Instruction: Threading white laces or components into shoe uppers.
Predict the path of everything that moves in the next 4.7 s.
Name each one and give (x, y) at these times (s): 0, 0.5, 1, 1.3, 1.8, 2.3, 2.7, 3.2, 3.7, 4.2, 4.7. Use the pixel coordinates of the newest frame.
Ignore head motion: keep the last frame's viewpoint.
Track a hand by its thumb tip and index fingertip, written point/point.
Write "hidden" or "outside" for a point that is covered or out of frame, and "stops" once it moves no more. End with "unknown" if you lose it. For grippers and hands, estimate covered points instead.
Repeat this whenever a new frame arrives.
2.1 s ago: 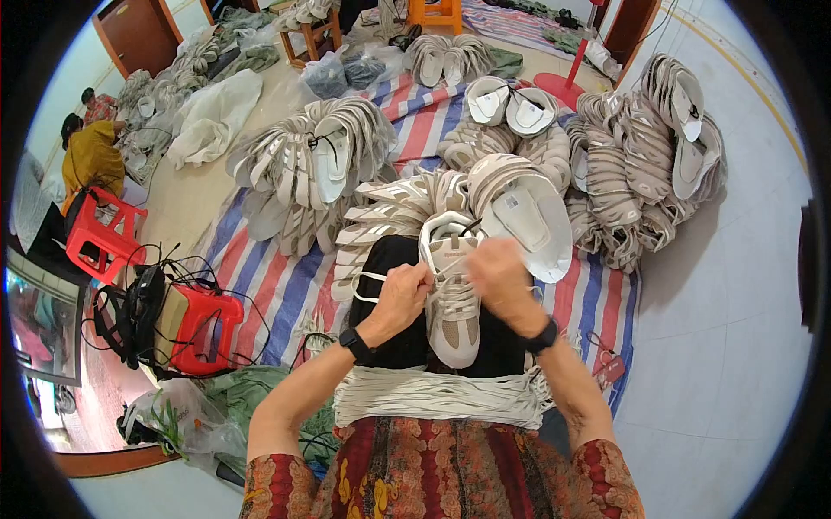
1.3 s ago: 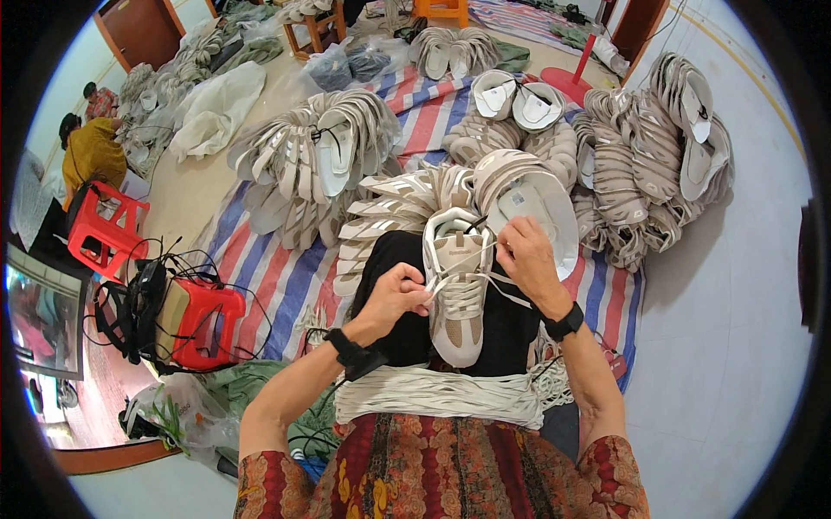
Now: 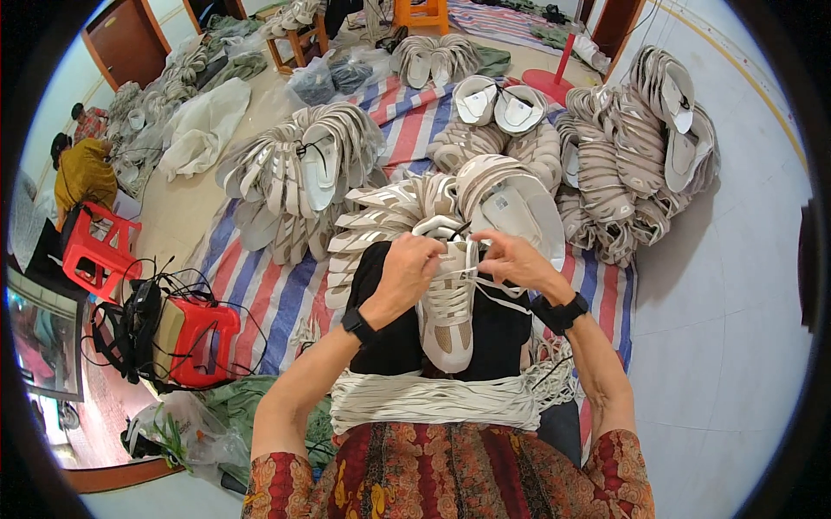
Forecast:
left hand: (435, 259)/(438, 250) (468, 276)/(466, 272) (305, 257)/(302, 255) (403, 272)/(403, 254) (270, 286)/(263, 277) (414, 275)/(413, 278) (326, 326)/(326, 324) (246, 356)/(247, 350) (344, 247)/(348, 238) (453, 255)/(456, 258) (393, 259)/(398, 255)
right hand: (482, 258)/(478, 241) (480, 277)/(475, 257) (470, 269)/(466, 256) (490, 263)/(485, 254) (536, 245)/(537, 245) (542, 245)/(549, 244) (597, 256)/(599, 253) (678, 323)/(681, 312) (497, 276)/(493, 271) (475, 270)/(475, 274) (456, 264)/(460, 257)

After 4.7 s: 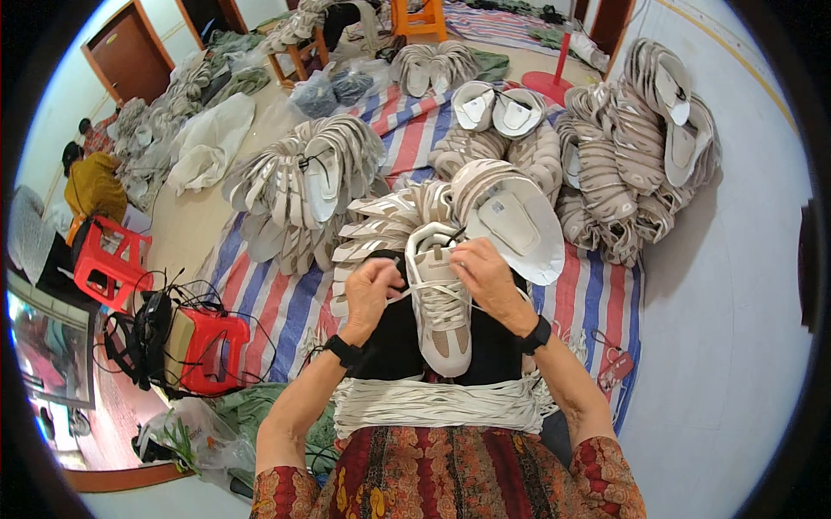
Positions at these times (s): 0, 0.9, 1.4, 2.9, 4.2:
left hand: (392, 268)/(397, 264) (415, 285)/(412, 287) (414, 288)/(411, 297) (458, 271)/(458, 270) (322, 291)/(320, 276)
right hand: (451, 270)/(456, 263) (433, 292)/(426, 280) (437, 294)/(424, 278) (473, 275)/(464, 257) (466, 270)/(466, 267)

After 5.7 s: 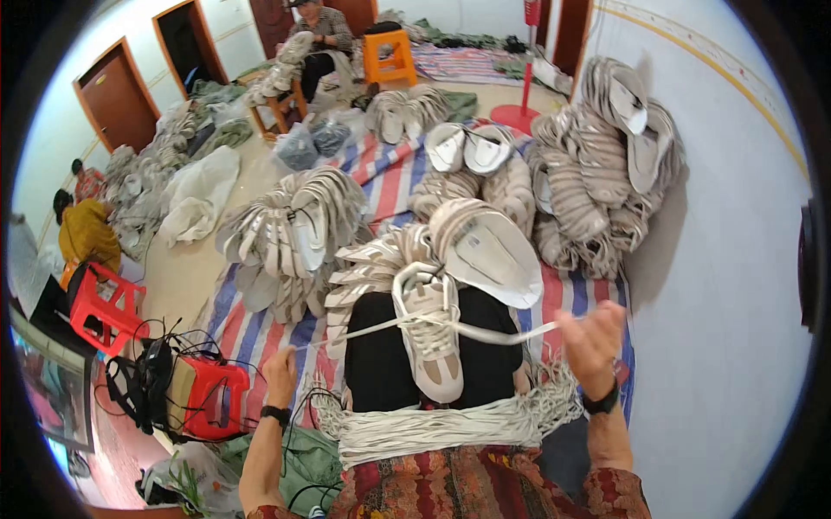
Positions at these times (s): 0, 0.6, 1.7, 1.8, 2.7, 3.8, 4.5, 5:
tied bundle of beige shoe uppers: (430, 280) (434, 276) (419, 280) (418, 280) (421, 280) (430, 276) (413, 277) (415, 279)
white shoelace: (430, 328) (438, 324) (416, 331) (414, 334) (419, 330) (441, 325) (409, 308) (427, 325)
left hand: (296, 358)/(297, 353) (419, 282)/(424, 286) (401, 315)/(405, 318) (404, 313)/(405, 317) (401, 313)/(397, 310) (447, 298)/(446, 295) (372, 326)/(375, 298) (412, 321)/(413, 312)
right hand: (562, 322)/(561, 311) (459, 301)/(456, 305) (422, 307)/(419, 304) (422, 310)/(417, 306) (421, 305)/(419, 303) (461, 297)/(459, 293) (462, 326)/(452, 291) (466, 308)/(464, 305)

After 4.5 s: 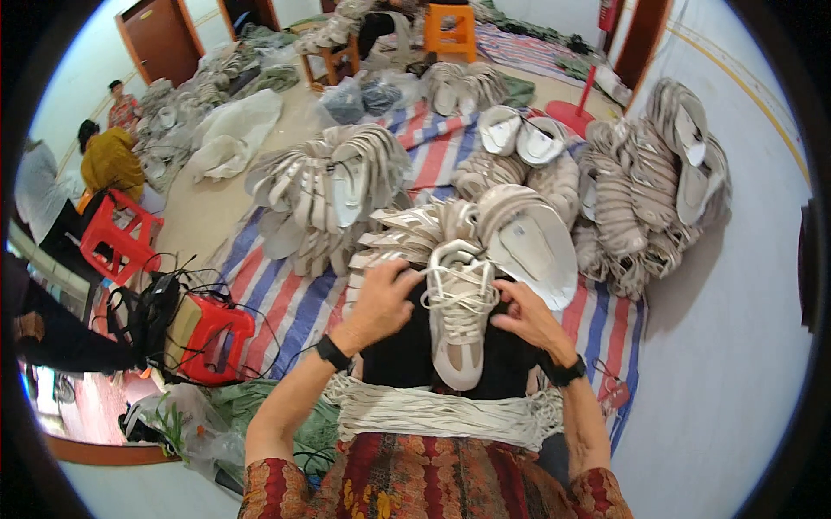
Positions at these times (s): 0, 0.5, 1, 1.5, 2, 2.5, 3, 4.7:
tied bundle of beige shoe uppers: (461, 262) (463, 263) (462, 261) (465, 262) (461, 262) (456, 264) (466, 247) (499, 257)
white shoelace: (460, 296) (471, 316) (469, 316) (470, 306) (467, 308) (455, 308) (455, 308) hidden
left hand: (406, 303)/(417, 275) (447, 306)/(451, 297) (457, 312)/(457, 303) (454, 323)/(454, 318) (462, 326)/(467, 310) (428, 301)/(423, 281) (397, 242)/(396, 231) (481, 239)/(479, 225)
right hand: (498, 321)/(496, 284) (505, 304)/(503, 300) (503, 317)/(506, 311) (494, 341)/(492, 319) (505, 317)/(505, 299) (442, 282)/(462, 276) (486, 258)/(498, 268) (561, 247)/(554, 245)

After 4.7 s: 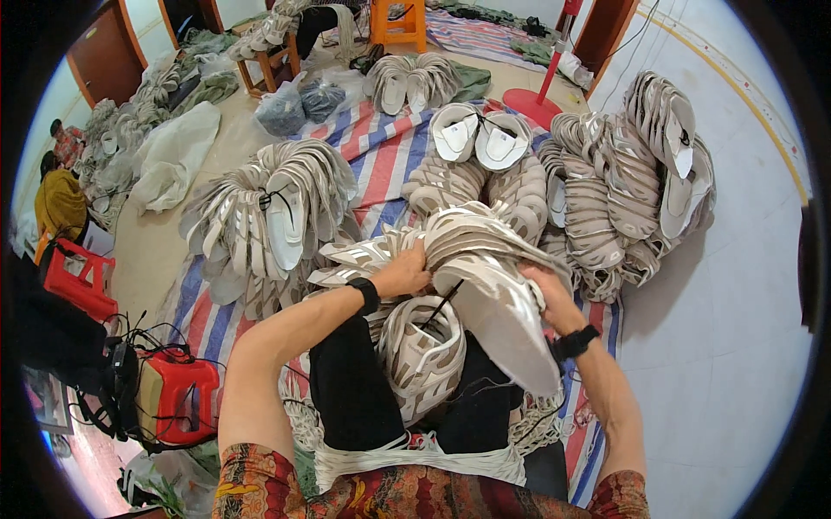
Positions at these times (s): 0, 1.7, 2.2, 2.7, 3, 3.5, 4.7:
tied bundle of beige shoe uppers: (448, 292) (430, 314) (437, 307) (459, 314) (449, 317) (459, 317) (435, 304)
left hand: (425, 272)/(421, 253) (399, 309)/(395, 310) (397, 329)/(393, 332) (403, 367)/(417, 363) (385, 344)/(395, 351) (387, 355)/(388, 336) (415, 292)/(411, 286)
right hand: (520, 276)/(511, 271) (471, 332)/(464, 323) (481, 333)/(470, 322) (507, 311)/(484, 293) (468, 294)/(451, 280) (465, 296)/(456, 284) (446, 299)/(450, 293)

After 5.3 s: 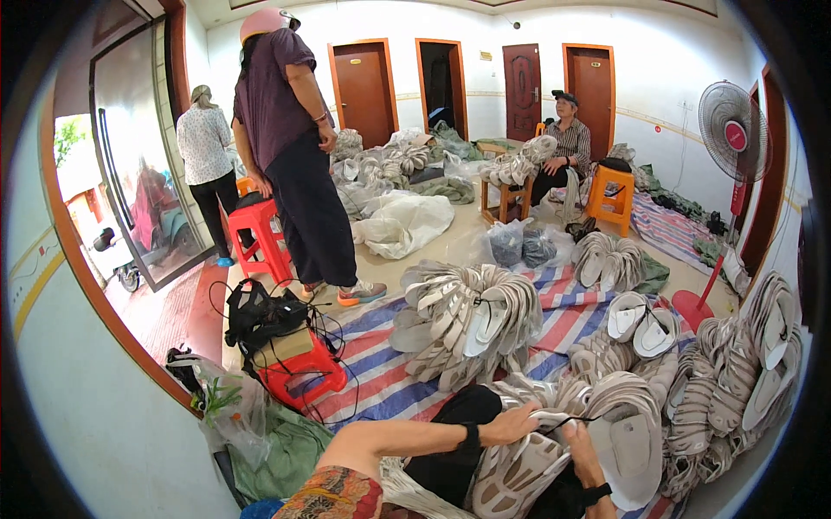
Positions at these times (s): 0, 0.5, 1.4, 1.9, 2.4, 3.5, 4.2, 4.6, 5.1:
left hand: (534, 420)/(533, 411) (533, 419)/(531, 408) (533, 416)/(533, 406) (544, 420)/(541, 414) (499, 379)/(508, 368) (541, 389)/(542, 384) (546, 411)/(541, 411) (542, 401)/(532, 403) (546, 406)/(535, 407)
right hand: (563, 426)/(562, 418) (557, 421)/(564, 421) (560, 427)/(566, 422) (581, 463)/(605, 442) (571, 471)/(601, 445) (575, 456)/(585, 441) (571, 421)/(577, 421) (564, 431)/(573, 418) (554, 437)/(562, 419)

